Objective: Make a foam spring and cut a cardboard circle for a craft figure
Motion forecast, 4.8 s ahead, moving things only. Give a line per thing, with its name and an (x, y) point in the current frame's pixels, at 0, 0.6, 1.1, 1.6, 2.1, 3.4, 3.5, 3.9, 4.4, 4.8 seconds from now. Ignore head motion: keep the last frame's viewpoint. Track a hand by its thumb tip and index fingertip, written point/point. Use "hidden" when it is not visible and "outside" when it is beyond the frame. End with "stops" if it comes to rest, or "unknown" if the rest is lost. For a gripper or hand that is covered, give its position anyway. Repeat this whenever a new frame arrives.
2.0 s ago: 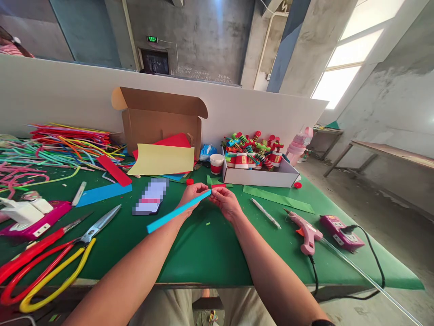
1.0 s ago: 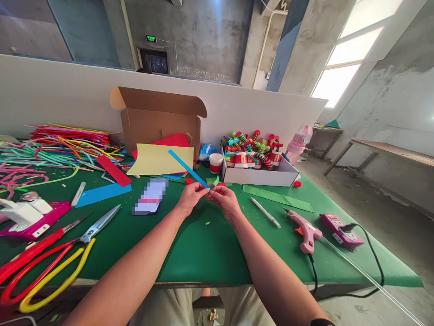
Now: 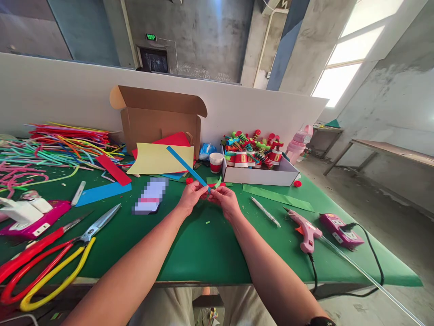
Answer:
right hand: (209, 189)/(215, 193) (210, 189)/(215, 190) (216, 183)/(218, 184) (211, 188)/(213, 189) stops

